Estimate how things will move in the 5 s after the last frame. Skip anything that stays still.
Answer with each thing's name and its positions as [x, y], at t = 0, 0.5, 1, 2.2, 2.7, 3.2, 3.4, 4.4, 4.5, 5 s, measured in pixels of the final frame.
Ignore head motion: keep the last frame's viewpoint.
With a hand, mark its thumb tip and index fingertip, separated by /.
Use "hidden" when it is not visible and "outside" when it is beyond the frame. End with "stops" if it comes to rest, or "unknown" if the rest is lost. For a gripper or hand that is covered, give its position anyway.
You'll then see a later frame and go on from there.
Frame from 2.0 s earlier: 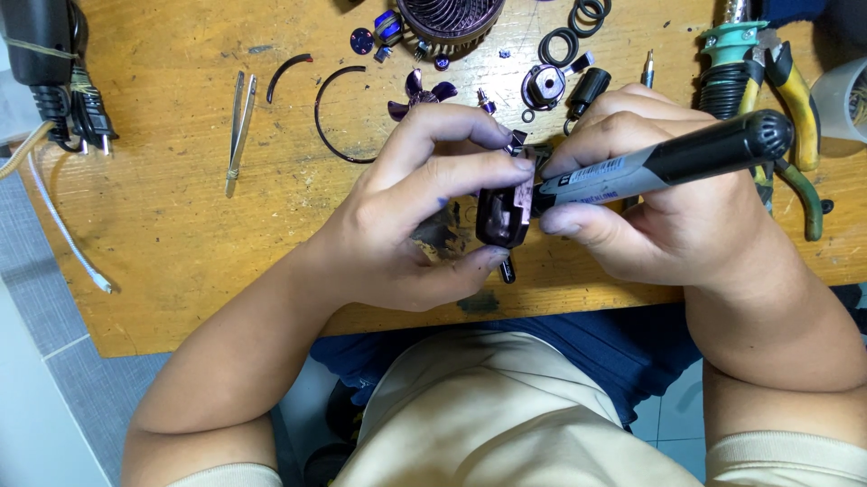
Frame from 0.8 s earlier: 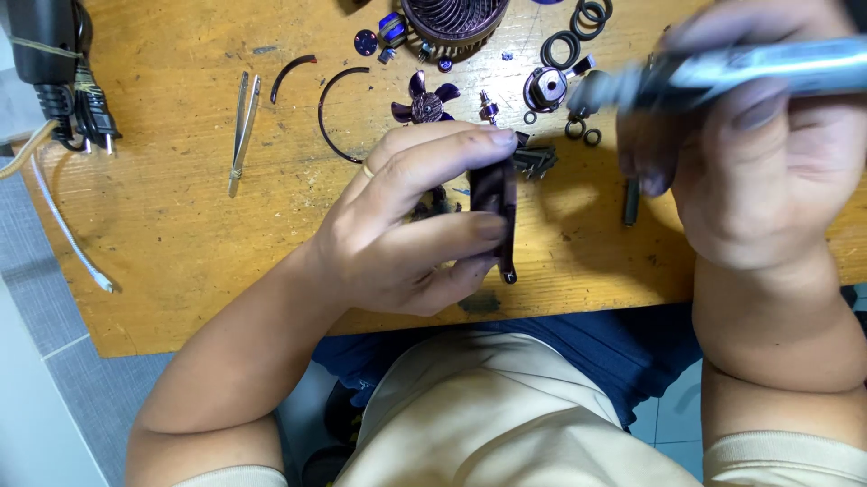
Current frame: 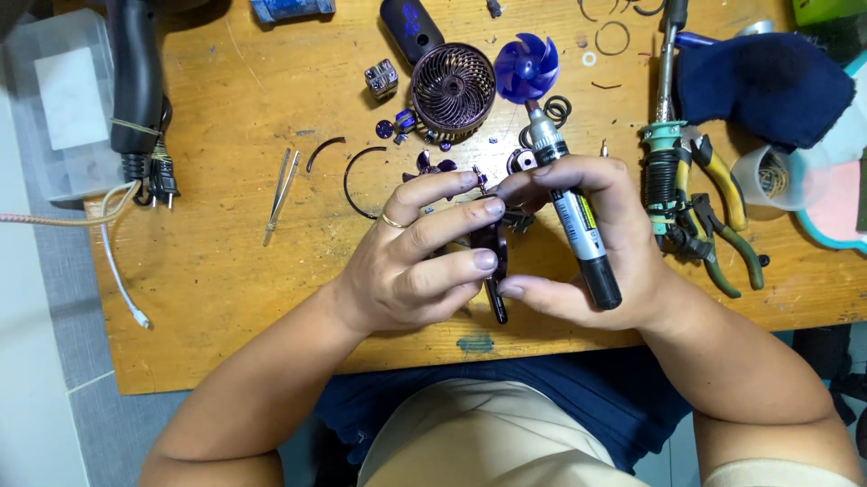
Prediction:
black and grey marker: [574, 211] [582, 217] [680, 227] [598, 259] [592, 267] [596, 264] [596, 258] [650, 253] [644, 257] [589, 267]
dark purple square plastic shell: [489, 241] [491, 232] [479, 225] [487, 226] [489, 226] [489, 226] [487, 224] [459, 205] [463, 211] [466, 224]
left hand: [479, 263]/[481, 262] [489, 303]/[473, 171] [481, 281]/[472, 177] [497, 278]/[487, 179] [499, 277]/[489, 179] [497, 278]/[487, 178] [491, 275]/[485, 178] [415, 181]/[482, 185] [424, 185]/[483, 189] [440, 201]/[499, 195]
right hand: [509, 290]/[548, 182] [506, 282]/[552, 213] [632, 202]/[670, 173] [529, 261]/[524, 211] [520, 273]/[516, 227] [522, 268]/[515, 221] [527, 271]/[518, 226] [589, 256]/[590, 202] [571, 262]/[574, 203] [523, 265]/[534, 216]

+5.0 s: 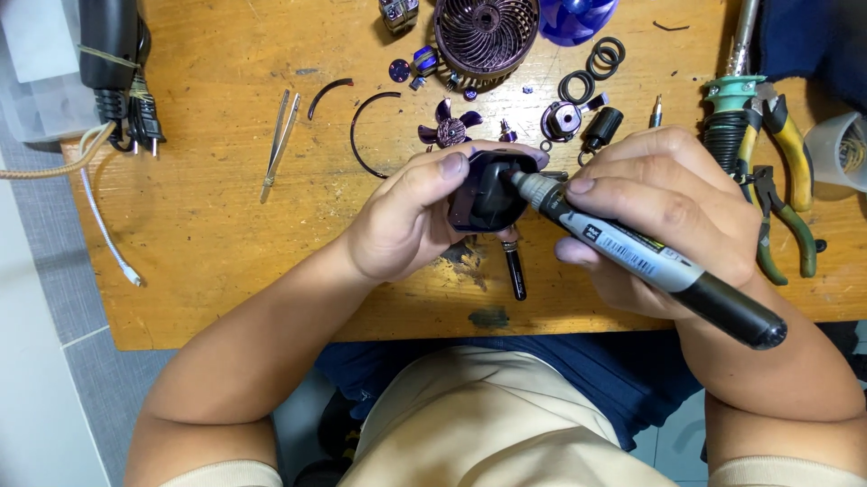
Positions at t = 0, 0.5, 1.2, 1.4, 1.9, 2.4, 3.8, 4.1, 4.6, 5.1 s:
black and grey marker: [642, 254] [619, 277] [614, 278] [611, 270] [622, 260] [629, 258] [651, 269] [657, 267] [661, 263] [659, 272]
dark purple square plastic shell: [490, 191] [494, 185] [495, 181] [494, 179] [496, 177] [494, 176] [506, 189] [507, 193] stops
left hand: [463, 163]/[531, 158] [461, 152]/[530, 159] [463, 154]/[525, 159] [464, 155]/[521, 159] [463, 154]/[520, 150] [460, 157]/[516, 146] [477, 176]/[523, 161] [484, 187]/[530, 160] [486, 187]/[532, 165] [480, 177]/[533, 169]
right hand: [560, 246]/[578, 188] [539, 274]/[542, 222] [534, 274]/[539, 228] [534, 273]/[541, 231] [544, 263]/[547, 216] [551, 258]/[560, 203] [560, 265]/[569, 214] [564, 266]/[575, 213] [567, 258]/[580, 203] [564, 269]/[569, 213]

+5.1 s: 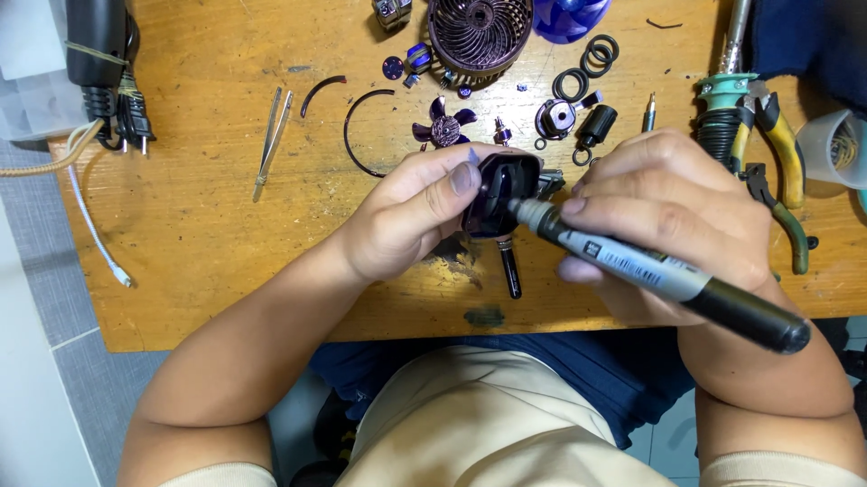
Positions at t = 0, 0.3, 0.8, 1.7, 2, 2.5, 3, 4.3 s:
black and grey marker: [653, 271] [629, 286] [658, 257] [659, 273] [652, 271] [635, 275] [624, 270] [675, 265]
dark purple square plastic shell: [503, 195] [500, 188] [492, 189] [488, 184] [487, 183] [492, 182] [497, 184] [484, 192]
left hand: [474, 176]/[527, 167] [465, 165]/[519, 171] [455, 164]/[517, 166] [444, 151]/[513, 166] [445, 152]/[515, 164] [453, 161]/[516, 167] [461, 167]/[520, 149] [449, 166]/[521, 159]
right hand: [559, 268]/[563, 212] [542, 277]/[545, 233] [568, 246]/[579, 190] [561, 263]/[570, 212] [557, 263]/[559, 213] [543, 272]/[547, 218] [542, 264]/[540, 222] [571, 259]/[580, 214]

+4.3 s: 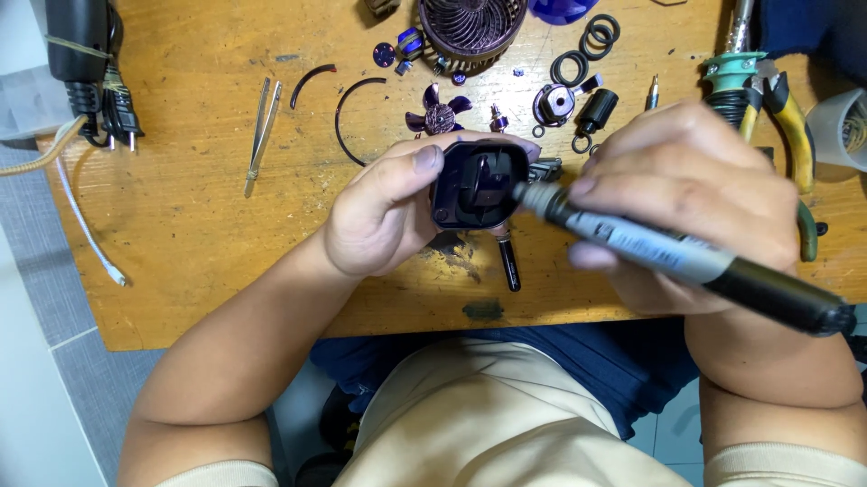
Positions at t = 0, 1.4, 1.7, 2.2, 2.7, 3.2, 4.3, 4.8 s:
black and grey marker: [677, 257] [646, 246] [645, 263] [635, 252] [640, 253] [644, 250] [650, 265] [671, 263]
dark purple square plastic shell: [478, 184] [481, 185] [482, 180] [496, 180] [499, 183] [497, 182] [516, 163] [511, 163]
left hand: [441, 157]/[517, 149] [448, 159]/[514, 149] [448, 156]/[513, 147] [471, 176]/[522, 141] [472, 183]/[525, 138] [462, 179]/[521, 137] [507, 225]/[512, 108] [506, 226]/[504, 105]
right hand: [569, 252]/[577, 205] [561, 226]/[575, 171] [557, 252]/[566, 197] [549, 236]/[563, 184] [553, 240]/[566, 184] [555, 234]/[577, 175] [557, 247]/[578, 188] [566, 247]/[584, 192]

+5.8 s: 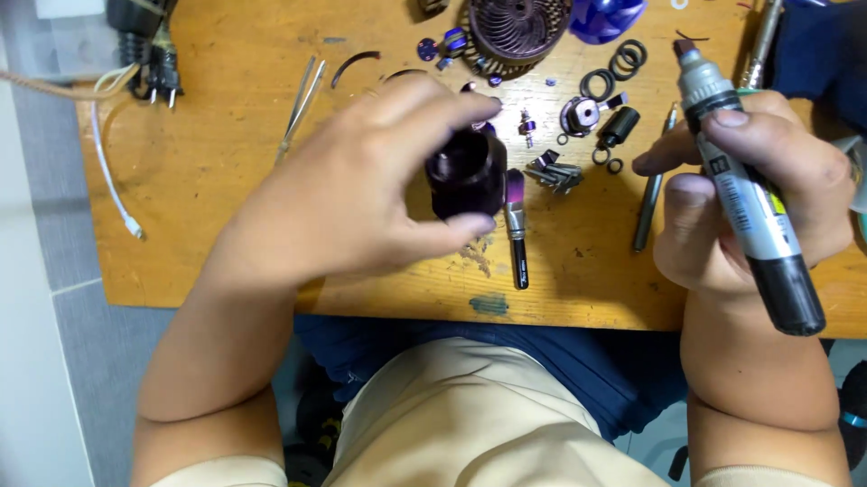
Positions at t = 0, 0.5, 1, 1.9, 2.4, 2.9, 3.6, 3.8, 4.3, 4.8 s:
black and grey marker: [749, 192] [739, 181] [758, 94] outside [734, 141] [736, 113] [805, 127] [800, 99] [727, 40] [719, 28]
black marker cap: [618, 127] [618, 127] [618, 127] [626, 53] [546, 121] [583, 118] [633, 151] [636, 136] [656, 126] [672, 118]
dark purple square plastic shell: [467, 173] [428, 215] stops
round purple and silver motor mount: [580, 116] [580, 116] [580, 116] hidden hidden hidden hidden hidden hidden [529, 108]
left hand: [482, 221]/[492, 107] [436, 246]/[447, 151] [565, 171]/[584, 109] [633, 70]/[645, 17] [536, 145]/[556, 94] [577, 140]/[602, 94] [643, 140]/[645, 167] [637, 128]/[645, 149] [583, 127]/[582, 104] [528, 132]/[534, 85]
right hand: [688, 179]/[728, 130] [669, 176]/[696, 128] [733, 56]/[738, 35] outside [723, 139]/[662, 102] [729, 112]/[654, 88] [771, 146]/[694, 117] [763, 111]/[690, 100] [704, 54]/[737, 17] [700, 38]/[707, 26]

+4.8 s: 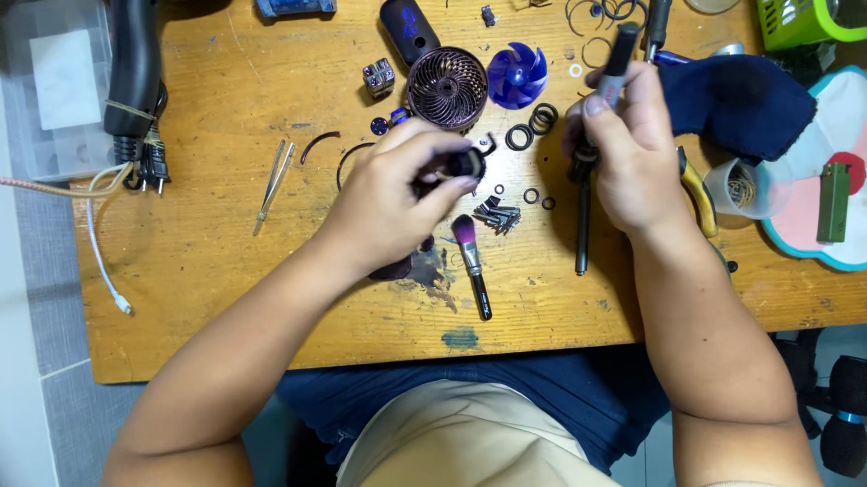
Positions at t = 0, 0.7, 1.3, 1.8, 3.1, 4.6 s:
black and grey marker: [608, 89] [686, 157] [605, 90] hidden [567, 117] [567, 117]
round purple and silver motor mount: [463, 165] [457, 189] [456, 194] [380, 164] [365, 166] hidden
purple handheld fan body with grille: [447, 88] [447, 88] [447, 88] [447, 88] [461, 200] [403, 205]
left hand: [468, 183]/[467, 147] [456, 210]/[452, 177] [462, 218]/[452, 185] [399, 165]/[385, 147] [469, 262]/[449, 160] [373, 147]/[417, 120]
right hand: [591, 99]/[595, 90] [661, 99]/[650, 172] [582, 103]/[601, 81] [471, 109]/[491, 32] [472, 266]/[499, 156] [601, 114]/[610, 67]

